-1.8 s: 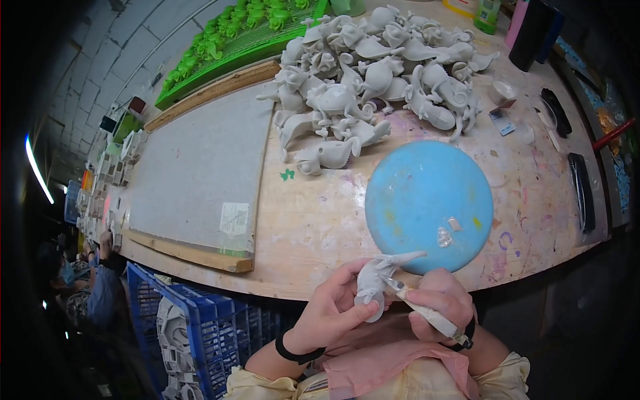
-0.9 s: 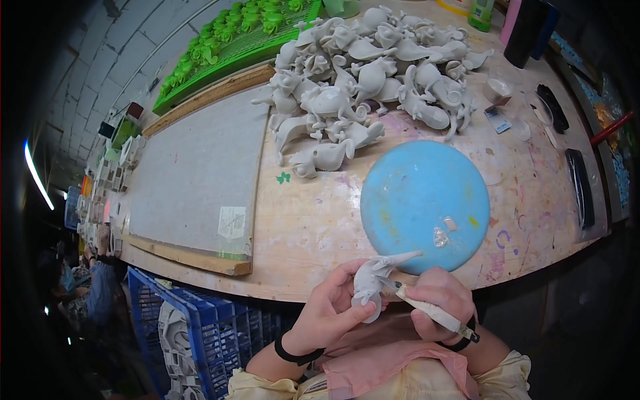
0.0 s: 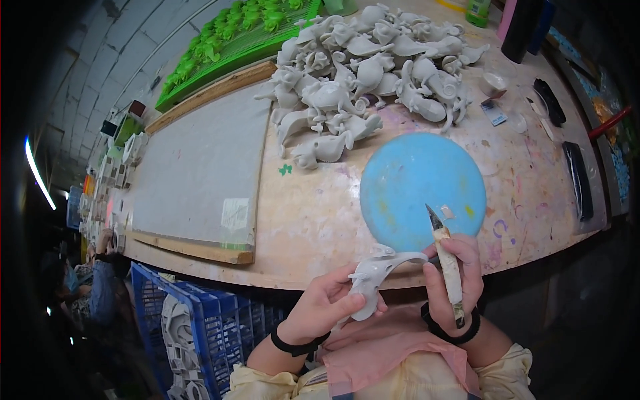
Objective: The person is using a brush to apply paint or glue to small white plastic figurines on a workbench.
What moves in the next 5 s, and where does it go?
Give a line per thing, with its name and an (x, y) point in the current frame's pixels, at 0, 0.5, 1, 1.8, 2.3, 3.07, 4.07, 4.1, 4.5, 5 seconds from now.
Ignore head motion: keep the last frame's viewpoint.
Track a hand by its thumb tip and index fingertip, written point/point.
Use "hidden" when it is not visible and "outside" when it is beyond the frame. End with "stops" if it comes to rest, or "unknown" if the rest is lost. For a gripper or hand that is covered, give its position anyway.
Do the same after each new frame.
craft knife with white wrapped handle: (448, 266) (446, 273) (442, 273) (448, 278) (510, 276) (533, 261) (523, 256) (521, 254) (517, 262) (483, 277)
white chameleon figurine: (372, 276) (371, 279) (371, 282) (175, 182) (149, 153) (171, 137) (165, 137) stops
white chameleon figurine: (323, 149) (323, 149) (323, 149) (323, 149) (323, 149) (323, 149) (323, 149) (323, 149) (326, 150) (325, 223)
left hand: (361, 297)/(378, 268) (363, 307)/(369, 258) (357, 309)/(334, 244) (170, 198)/(150, 177) (152, 154)/(136, 151) (171, 144)/(157, 140) (159, 132)/(156, 125) (170, 133)/(168, 124) (319, 171)/(315, 142) (321, 242)/(311, 208)
right hand: (427, 267)/(441, 242) (427, 271)/(439, 249) (420, 275)/(435, 251) (437, 278)/(448, 261) (499, 265)/(518, 246) (520, 260)/(540, 238) (516, 258)/(534, 234) (510, 254)/(527, 230) (500, 265)/(517, 238) (454, 286)/(479, 250)

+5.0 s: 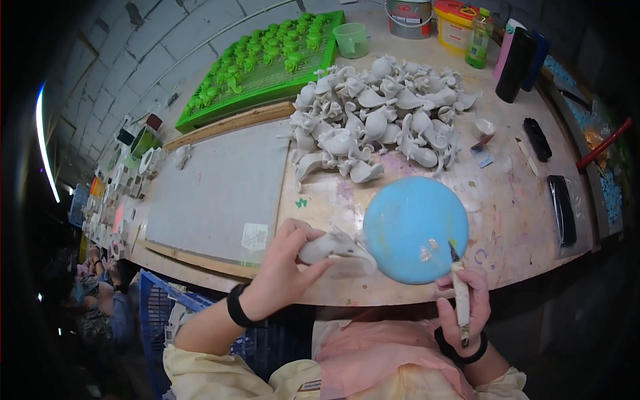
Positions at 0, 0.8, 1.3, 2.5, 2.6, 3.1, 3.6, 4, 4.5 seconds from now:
craft knife with white wrapped handle: (461, 294) (427, 304) (462, 288) (463, 297) (444, 304) (416, 310) stops
white chameleon figurine: (334, 248) (366, 304) (357, 288) (365, 291) stops
left hand: (329, 263)/(323, 235) (360, 315)/(361, 288) (355, 303)/(360, 276) (369, 311)/(365, 276) (369, 313)/(365, 276) (374, 314)/(370, 275) (373, 314)/(370, 276) unknown
right hand: (437, 301)/(456, 272) (411, 306)/(424, 284) (452, 281)/(453, 270) (455, 292)/(448, 285) (435, 303)/(432, 292) (398, 310)/(399, 297) stops

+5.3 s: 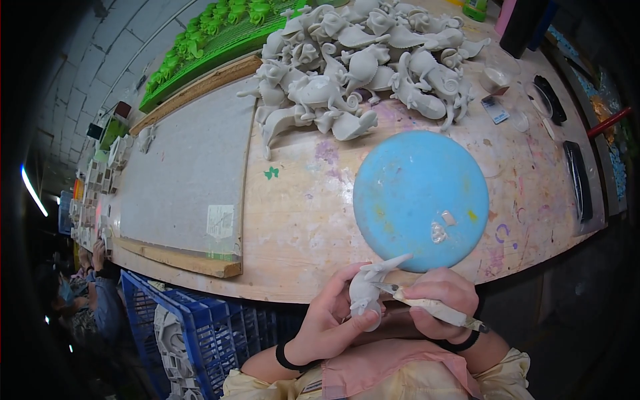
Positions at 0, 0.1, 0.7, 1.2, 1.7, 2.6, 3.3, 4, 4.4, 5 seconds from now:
craft knife with white wrapped handle: (432, 306) (432, 306) (432, 306) (447, 305) (454, 282) (467, 284) (480, 277) (449, 320) (418, 324) (418, 322)
left hand: (376, 314)/(365, 264) (376, 314)/(365, 264) (373, 313)/(364, 264) (362, 309)/(356, 256) (369, 317)/(372, 269) (359, 316)/(359, 267) (368, 313)/(363, 269) stops

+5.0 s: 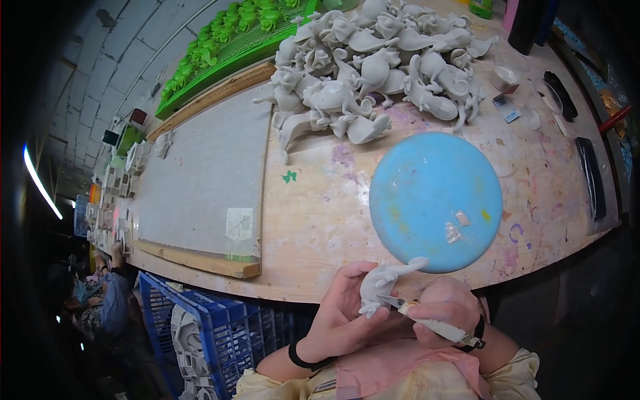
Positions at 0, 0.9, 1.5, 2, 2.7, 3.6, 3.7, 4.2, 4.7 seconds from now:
craft knife with white wrapped handle: (431, 322) (430, 321) (433, 321) (448, 314) (461, 293) (456, 298) (456, 299) (458, 293) (451, 290)
left hand: (385, 310)/(373, 262) (384, 310)/(372, 262) (384, 310)/(370, 262) (383, 308)/(370, 260) (376, 329)/(376, 278) (370, 315)/(359, 294) (368, 314)/(358, 293) (370, 309)/(356, 282) (367, 309)/(351, 277)
right hand: (411, 319)/(409, 312) (410, 320)/(408, 310) (412, 319)/(411, 309) (421, 319)/(422, 307) (431, 293)/(452, 275) (423, 295)/(448, 283) (423, 296)/(447, 286) (424, 296)/(453, 277) (414, 296)/(441, 265)

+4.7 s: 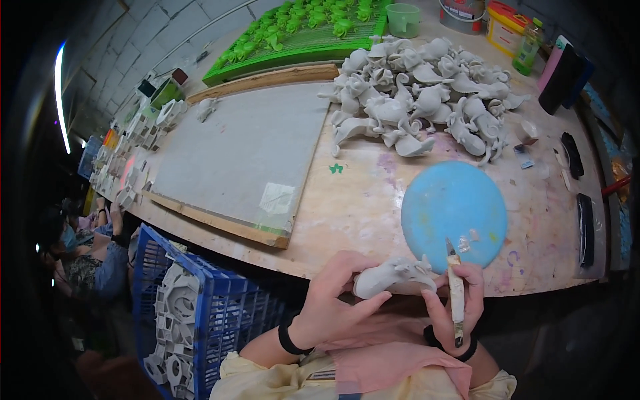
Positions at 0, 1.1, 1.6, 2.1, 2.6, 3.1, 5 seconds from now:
craft knife with white wrapped handle: (456, 292) (523, 278) (526, 275) (528, 272) (532, 269) hidden (515, 278)
white chameleon figurine: (393, 277) (203, 118) (217, 114) (214, 115) (220, 117) (222, 114) (214, 107)
white chameleon figurine: (351, 128) (351, 128) (351, 128) (351, 128) (351, 128) (351, 128) (350, 147)
left hand: (382, 297)/(377, 264) (205, 122)/(196, 120) (218, 122)/(209, 119) (216, 123)/(206, 120) (219, 126)/(213, 121) (217, 124)/(209, 123) (332, 165)/(325, 150)
right hand: (422, 294)/(452, 268) (509, 272)/(528, 262) (512, 274)/(532, 264) (513, 275)/(532, 265) (512, 274)/(531, 263) (511, 274)/(534, 264) (503, 275)/(519, 259)

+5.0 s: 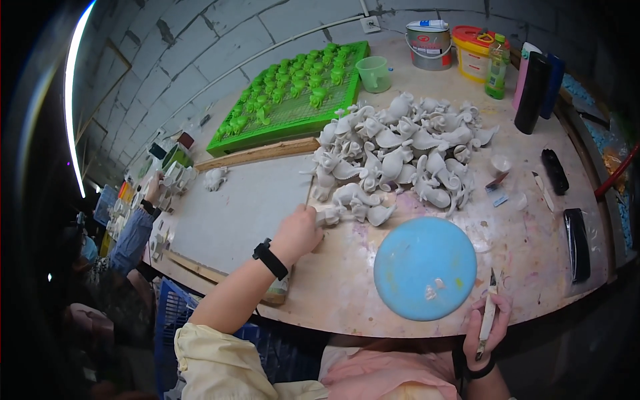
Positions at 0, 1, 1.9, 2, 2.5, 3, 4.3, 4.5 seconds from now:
craft knife with white wrapped handle: (489, 313) (428, 340) (461, 326) (460, 325) (458, 325) (451, 335) (422, 341) (423, 341)
white chameleon figurine: (330, 215) (375, 328) (373, 326) (373, 327) (373, 327) (380, 325) stops
left hand: (318, 231)/(312, 218) (375, 342)/(369, 314) (371, 339)/(382, 314) (373, 340)/(382, 314) (375, 341)/(383, 313) (381, 338)/(387, 313) (380, 342)/(388, 313) (380, 344)/(389, 313)
right hand: (476, 312)/(492, 295) (402, 343)/(423, 324) (450, 317)/(450, 308) (449, 317)/(449, 307) (448, 315)/(447, 308) (445, 330)/(439, 323) (408, 338)/(407, 330) (409, 339)/(407, 329)

